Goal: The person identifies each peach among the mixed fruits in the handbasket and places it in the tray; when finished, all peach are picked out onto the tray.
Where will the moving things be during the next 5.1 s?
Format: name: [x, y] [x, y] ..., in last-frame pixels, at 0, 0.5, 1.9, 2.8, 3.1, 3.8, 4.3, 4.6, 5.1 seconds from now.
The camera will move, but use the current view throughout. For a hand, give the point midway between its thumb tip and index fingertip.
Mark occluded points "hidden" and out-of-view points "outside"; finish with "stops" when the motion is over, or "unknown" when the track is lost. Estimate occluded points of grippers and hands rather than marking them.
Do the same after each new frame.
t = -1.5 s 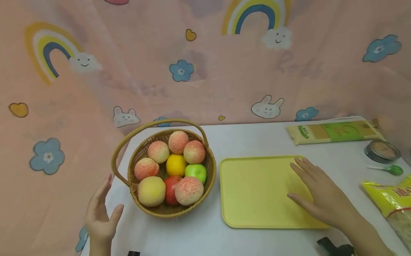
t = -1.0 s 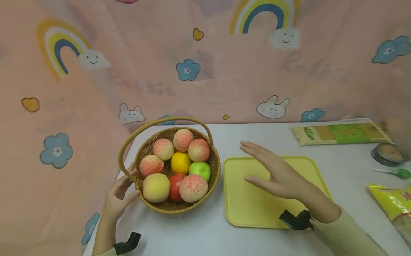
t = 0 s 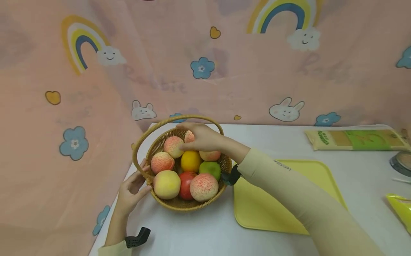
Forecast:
pink speckled peach: [190, 138] [191, 139] [190, 140] [183, 140] [183, 143] [228, 150] [254, 161] stops
right hand: [184, 136] [189, 133] [193, 138] [187, 137] [188, 139] [235, 146] [261, 157] stops

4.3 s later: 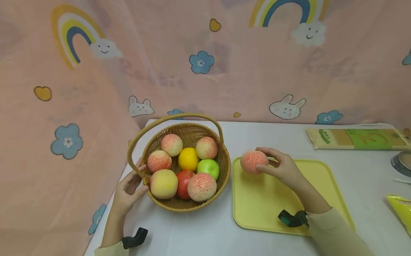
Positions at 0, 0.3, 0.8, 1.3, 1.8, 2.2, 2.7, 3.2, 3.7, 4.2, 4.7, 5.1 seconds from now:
right hand: [261, 156] [260, 159] [259, 158] [260, 162] [261, 154] [246, 152] [207, 143] [181, 137] [177, 135] [176, 140] stops

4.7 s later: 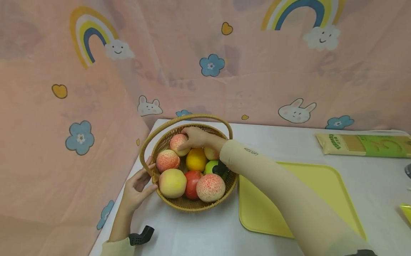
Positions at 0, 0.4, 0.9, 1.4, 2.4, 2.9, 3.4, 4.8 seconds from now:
pink speckled peach: [180, 144] [182, 142] [177, 139] [181, 150] [273, 162] [291, 167] [293, 168] [296, 165]
right hand: [185, 141] [185, 140] [183, 135] [188, 148] [281, 160] [297, 164] [299, 166] [276, 162]

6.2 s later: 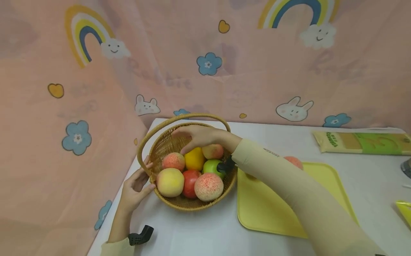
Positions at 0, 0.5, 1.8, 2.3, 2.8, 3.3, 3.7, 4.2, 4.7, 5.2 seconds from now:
pink speckled peach: [173, 162] [173, 162] [174, 159] [176, 153] [194, 152] [245, 150] [292, 151] [326, 161] [327, 169] [327, 171]
right hand: [182, 143] [178, 155] [179, 158] [183, 151] [201, 150] [252, 148] [299, 152] [333, 159] [333, 166] [332, 170]

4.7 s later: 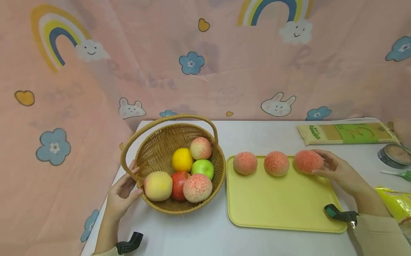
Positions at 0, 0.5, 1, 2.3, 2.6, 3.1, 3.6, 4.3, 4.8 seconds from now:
pink speckled peach: [197, 188] [197, 188] [197, 188] [197, 188] [197, 188] [198, 188] [198, 187] [215, 175] [254, 182]
right hand: [316, 159] [315, 162] [320, 157] [226, 167] [205, 175] [200, 183] [199, 185] [219, 173] [259, 178]

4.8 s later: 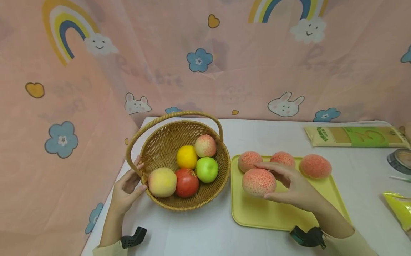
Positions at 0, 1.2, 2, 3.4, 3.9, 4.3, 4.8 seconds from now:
pink speckled peach: [259, 183] [254, 198] [253, 202] stops
yellow peach with red blush: [162, 182] [162, 182] [162, 182] [162, 182] [162, 184] [161, 181] [166, 171]
right hand: [264, 179] [257, 195] [250, 179] [165, 170] [161, 182] [162, 181] [170, 169]

